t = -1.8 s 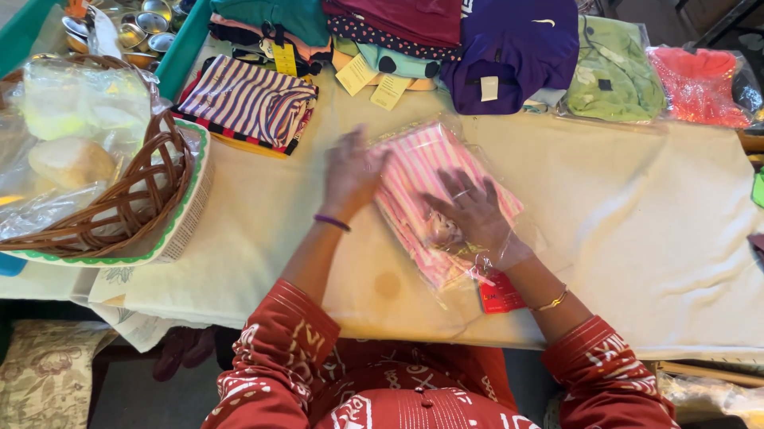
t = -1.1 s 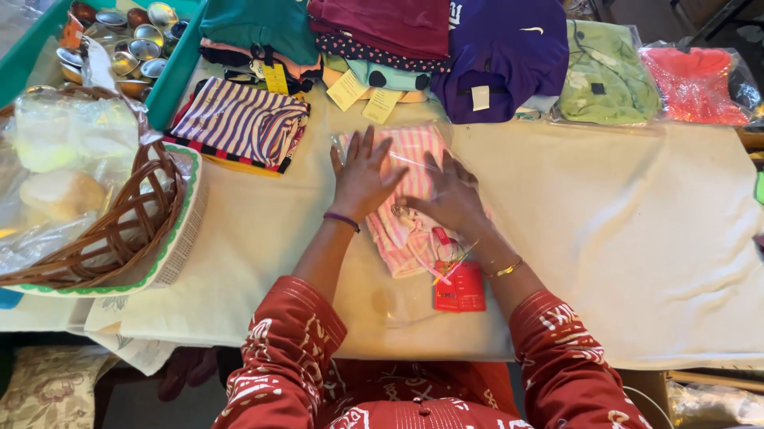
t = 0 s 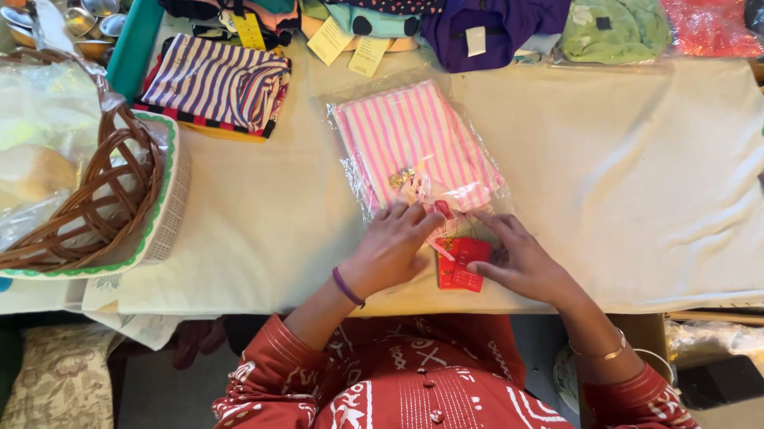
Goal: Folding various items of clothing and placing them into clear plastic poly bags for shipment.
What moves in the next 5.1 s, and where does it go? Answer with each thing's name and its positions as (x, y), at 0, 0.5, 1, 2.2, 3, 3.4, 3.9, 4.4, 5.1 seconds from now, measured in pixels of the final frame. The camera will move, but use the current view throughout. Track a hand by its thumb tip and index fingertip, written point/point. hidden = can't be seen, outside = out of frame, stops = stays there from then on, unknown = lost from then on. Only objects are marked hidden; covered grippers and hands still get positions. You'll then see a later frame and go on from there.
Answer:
pink striped garment in clear bag: (415, 157) (417, 164) (416, 163) (414, 159) (407, 154) (401, 151) (400, 152) (395, 150) (464, 149)
left hand: (427, 262)/(439, 219) (428, 224)/(426, 218) (428, 226)/(428, 221) (399, 281)/(413, 237) (352, 259)/(371, 226) (370, 259)/(378, 237) (359, 217)/(353, 208) (349, 222)/(353, 208) (373, 115)/(360, 122)
right hand: (474, 264)/(469, 213) (469, 282)/(439, 250) (459, 252)/(440, 234) (447, 276)/(436, 237) (537, 212)/(514, 198) (503, 200)/(494, 194) (492, 176)/(494, 168) (481, 198)/(469, 178) (590, 49)/(613, 27)

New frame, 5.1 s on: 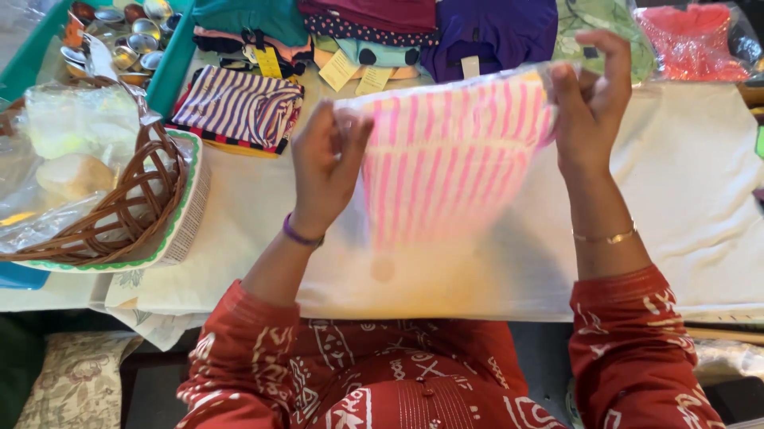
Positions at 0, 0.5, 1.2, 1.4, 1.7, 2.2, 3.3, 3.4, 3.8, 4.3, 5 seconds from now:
pink striped garment in clear bag: (448, 155) (423, 197) (413, 185) (413, 184) (415, 190) (420, 192) (647, 60) (701, 9) (734, 13) (693, 26) (697, 31)
left hand: (367, 125)/(356, 132) (370, 150)/(349, 120) (424, 163)/(410, 135) (425, 164)/(409, 136) (386, 144)/(361, 123) (370, 138)/(361, 128) (414, 161)/(404, 138) (415, 162)/(408, 141) (408, 162)/(400, 142) (396, 156)/(386, 131) (397, 158)/(381, 127)
right hand: (553, 67)/(572, 49) (461, 156)/(471, 122) (421, 168)/(417, 135) (421, 166)/(417, 136) (421, 160)/(419, 132) (402, 149)/(406, 139) (730, 80)/(742, 61) outside outside/(762, 34) (732, 65)/(716, 76) (704, 84)/(706, 77)

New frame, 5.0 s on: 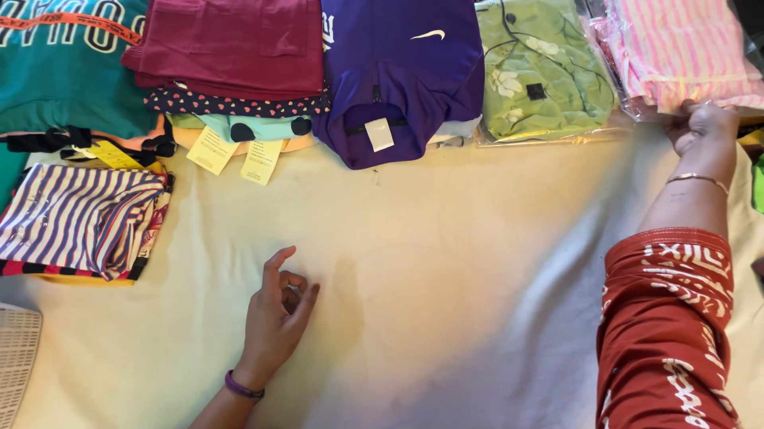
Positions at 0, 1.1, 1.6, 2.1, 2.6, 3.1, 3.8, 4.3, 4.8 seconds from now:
purple Nike shirt: (400, 74) (400, 74) (400, 74) (400, 74) (400, 74) (400, 74) (417, 42) (400, 52) (396, 50)
clear plastic poly bag: hidden hidden hidden hidden (387, 373) (347, 385) (321, 342) stops
left hand: (314, 288)/(290, 249) (352, 315)/(348, 276) (356, 310)/(352, 272) (353, 308)/(350, 269) (316, 302)/(331, 251) (308, 306)/(301, 261) (348, 321)/(342, 273) (346, 323)/(341, 275) (341, 326)/(344, 276)

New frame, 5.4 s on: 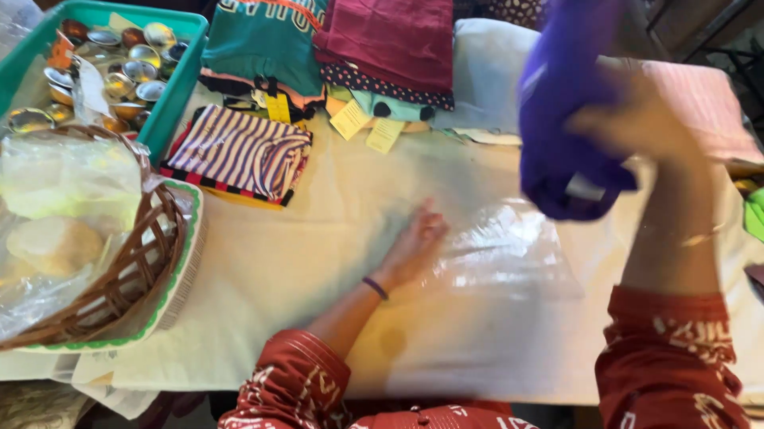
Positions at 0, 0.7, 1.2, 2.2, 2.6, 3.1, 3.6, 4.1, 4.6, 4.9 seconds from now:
purple Nike shirt: (573, 113) (454, 266) (454, 271) (549, 260) (585, 264) (577, 239) (596, 230) (595, 231) (584, 232) (579, 233)
clear plastic poly bag: (495, 250) hidden hidden (479, 322) (418, 279) (442, 272) (500, 336) (339, 266) (358, 261) (391, 281)
left hand: (438, 230)/(436, 208) (414, 250)/(369, 227) (400, 265)/(381, 263) (436, 329)/(445, 300) (391, 316)/(391, 304) (493, 364)/(482, 300) (453, 268)/(445, 251) (300, 289)/(211, 277) (306, 282)/(307, 274) (396, 305)/(421, 283)
right hand: (568, 133)/(564, 98) (502, 229)/(497, 227) (492, 246)/(516, 207) (534, 268)/(549, 239) (570, 277)/(590, 257) (562, 245)/(574, 229) (577, 237)/(580, 225) (579, 239)/(584, 226) (576, 240)/(583, 226) (572, 243)/(580, 229)

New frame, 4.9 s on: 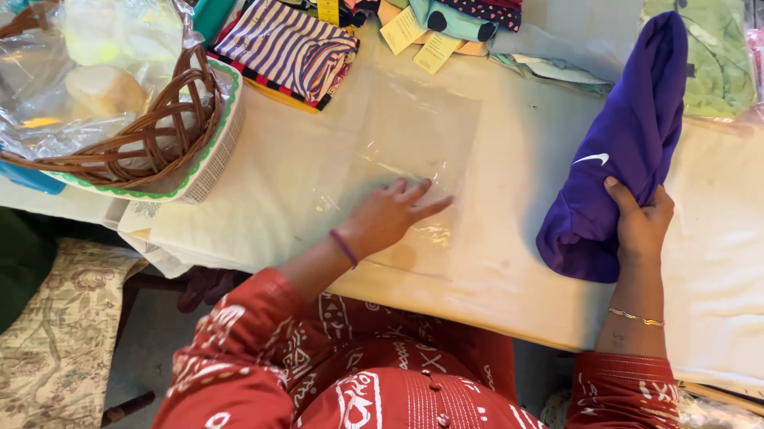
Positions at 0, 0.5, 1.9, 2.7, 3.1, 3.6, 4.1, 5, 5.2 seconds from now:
purple Nike shirt: (618, 155) (531, 227) (549, 256) (550, 235) (533, 233) (554, 240) (570, 168) (585, 154) (547, 155)
clear plastic poly bag: (408, 167) (416, 92) (454, 117) (432, 111) (417, 113) (506, 80) (578, 98) (595, 129) (546, 113)
left hand: (411, 213)/(440, 196) (449, 188)/(467, 144) (432, 183)/(444, 172) (466, 182)/(459, 161) (502, 150)/(523, 122) (455, 172)/(458, 165) (486, 210)/(512, 172) (509, 307)/(547, 283) (497, 360)/(544, 354)
right hand: (610, 182)/(623, 171) (577, 306)/(590, 271) (545, 278)/(557, 258) (546, 269)/(563, 252) (535, 282)/(543, 256) (550, 244)/(565, 234) (592, 211)/(576, 201) (557, 186)/(565, 177) (541, 180)/(571, 160)

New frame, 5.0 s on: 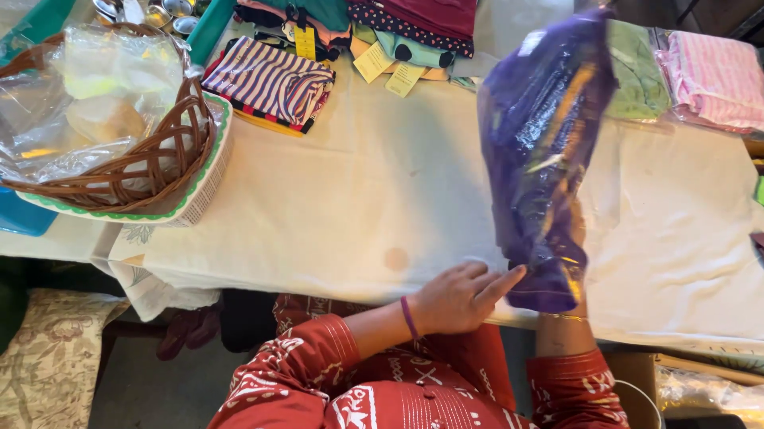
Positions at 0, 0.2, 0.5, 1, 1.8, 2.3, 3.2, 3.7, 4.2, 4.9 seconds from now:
purple Nike shirt: (540, 161) (508, 163) (483, 178) (488, 171) (482, 171) (473, 158) (461, 145) (458, 157) (455, 144) (458, 154)
clear plastic poly bag: (543, 137) (502, 128) (465, 156) (471, 156) (470, 160) (463, 135) (453, 128) (455, 131) stops
left hand: (495, 299)/(524, 269) (491, 353)/(532, 339) (470, 257)/(478, 223) (386, 113)/(374, 110) (387, 128)/(392, 121) (473, 188)/(462, 141) (471, 199)/(489, 172) (429, 238)/(450, 208) (444, 218)/(448, 210) (461, 193)/(463, 180)
right hand: (520, 190)/(526, 182) (506, 184)/(528, 166) (497, 223)/(487, 188) (421, 153)/(427, 127) (464, 245)/(439, 213) (466, 202)/(475, 158) (469, 200)/(476, 169) (536, 214)/(528, 198) (504, 203)/(508, 197) (499, 225)/(498, 204)

